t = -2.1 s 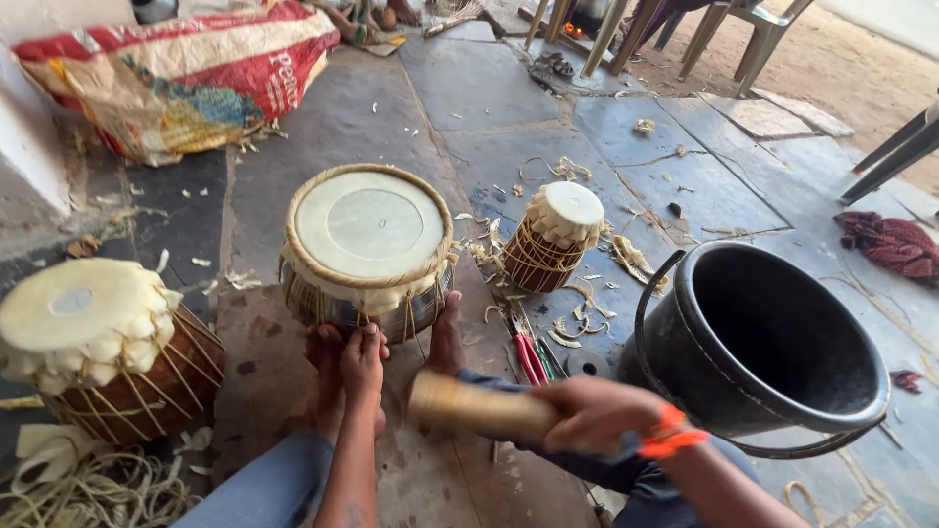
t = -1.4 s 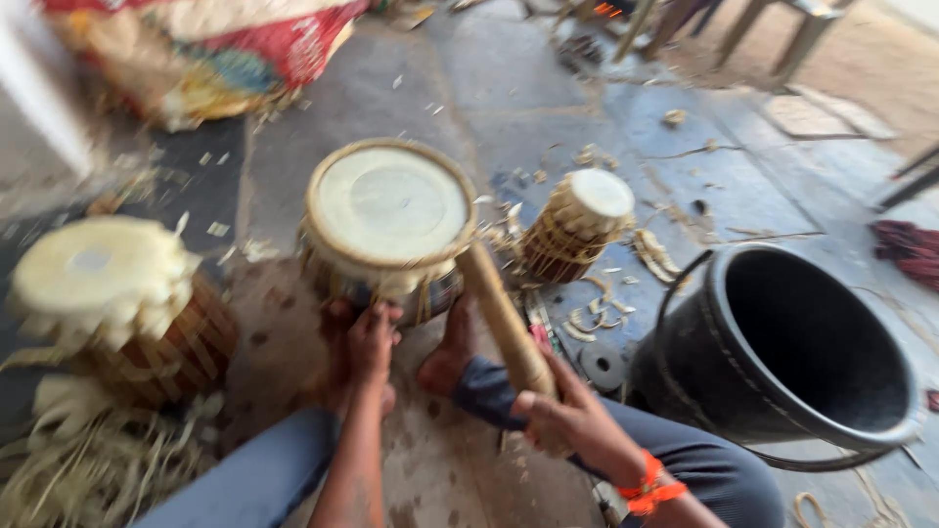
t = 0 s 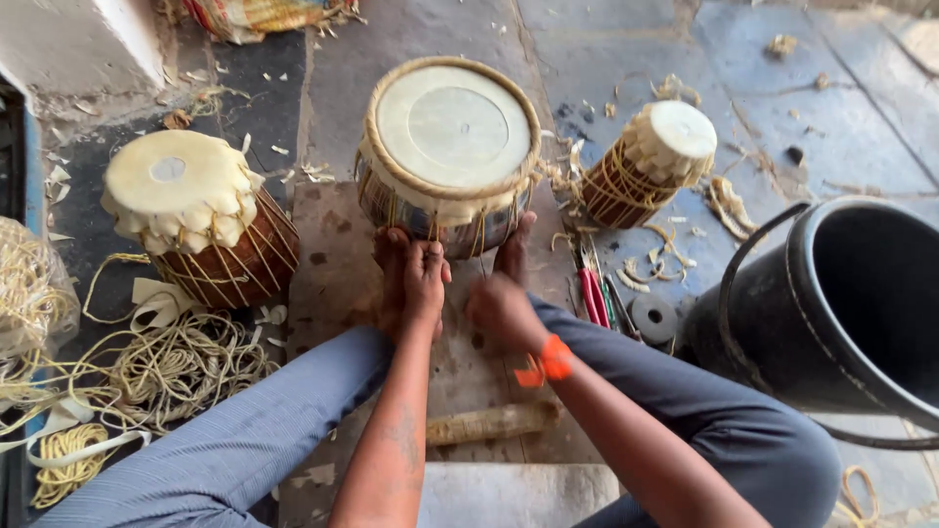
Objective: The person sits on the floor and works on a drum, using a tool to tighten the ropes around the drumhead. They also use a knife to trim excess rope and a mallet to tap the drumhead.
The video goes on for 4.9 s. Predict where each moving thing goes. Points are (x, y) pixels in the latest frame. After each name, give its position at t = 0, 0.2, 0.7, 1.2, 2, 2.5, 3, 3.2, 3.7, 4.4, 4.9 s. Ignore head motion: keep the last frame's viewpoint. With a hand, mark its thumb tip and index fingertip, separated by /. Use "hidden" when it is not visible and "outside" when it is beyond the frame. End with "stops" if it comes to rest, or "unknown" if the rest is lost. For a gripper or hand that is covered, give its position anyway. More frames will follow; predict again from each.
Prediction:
wooden stick mallet: (490, 424) (490, 424) (490, 424) (490, 424) (490, 424) (496, 432) (689, 215) (857, 26) (696, 68) (546, 209) (446, 234)
metal drum with braided rim and rope lacing: (448, 155) (447, 153) (451, 156) (452, 160) (451, 165) (480, 181) (478, 151) (459, 150) (451, 158) (447, 169) (450, 159)
left hand: (438, 252)/(440, 262) (437, 249)/(443, 260) (445, 244)/(441, 247) (467, 269)/(470, 261) (462, 255)/(471, 248) (470, 253)/(479, 266) (471, 225)/(477, 238) (454, 221)/(459, 235) (451, 243)/(460, 248) (442, 251)/(456, 262) (443, 249)/(456, 260)
right hand: (483, 315)/(481, 289) (471, 248)/(482, 237) (476, 246)/(486, 243) (466, 267)/(470, 269) (474, 273)/(476, 255) (501, 451)/(495, 418) (787, 247)/(753, 246) (846, 62)/(813, 86) (676, 149)/(668, 128) (584, 293)/(595, 211) (492, 292)/(489, 225)

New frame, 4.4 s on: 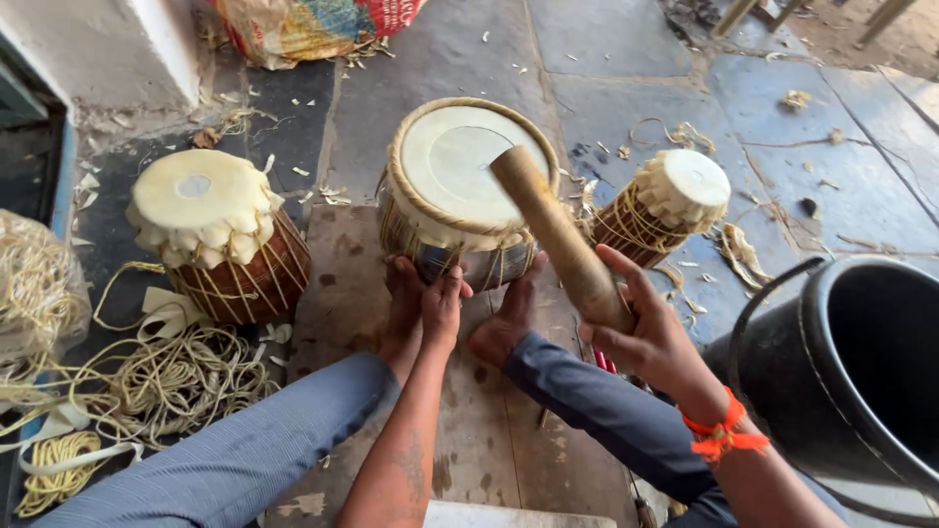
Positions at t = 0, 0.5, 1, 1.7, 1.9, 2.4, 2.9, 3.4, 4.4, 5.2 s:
wooden stick mallet: (563, 242) (464, 257) (464, 232) (490, 447) (490, 447) (490, 447) (490, 447) (490, 447) (562, 408) (464, 252)
left hand: (455, 270)/(468, 282) (456, 268)/(468, 280) (456, 276)/(465, 294) (456, 282)/(457, 289) (459, 279)/(460, 288) (461, 277)/(456, 280) (465, 294)/(474, 288) (465, 282)/(464, 279) (453, 271)/(461, 288) (453, 292)/(420, 277)
right hand: (594, 326)/(610, 246) (503, 316)/(505, 250) (516, 297)/(517, 241) (490, 317)/(490, 310) (486, 269)/(501, 263) (474, 282)/(477, 284) (480, 291)/(478, 285) (484, 288)/(494, 280) (627, 441)/(590, 389) (517, 285)/(506, 244)

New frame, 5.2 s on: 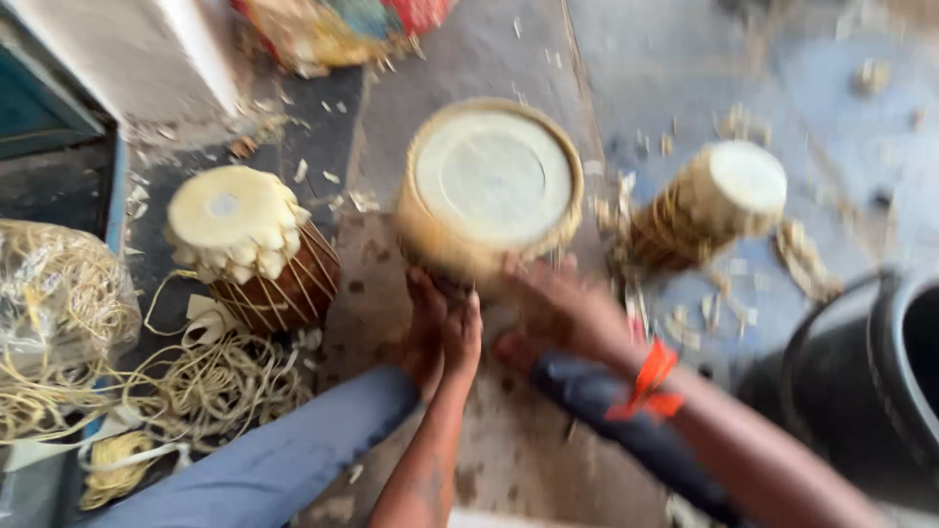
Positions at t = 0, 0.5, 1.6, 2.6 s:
wooden stick mallet: (477, 264) (506, 319) (494, 471) (494, 471)
left hand: (471, 294)/(438, 277) (461, 290)/(462, 301) (479, 289)/(477, 297) (472, 277)/(466, 280)
right hand: (533, 296)/(524, 252) (559, 381)/(551, 323) (501, 282)/(520, 273) (502, 276)/(496, 287)

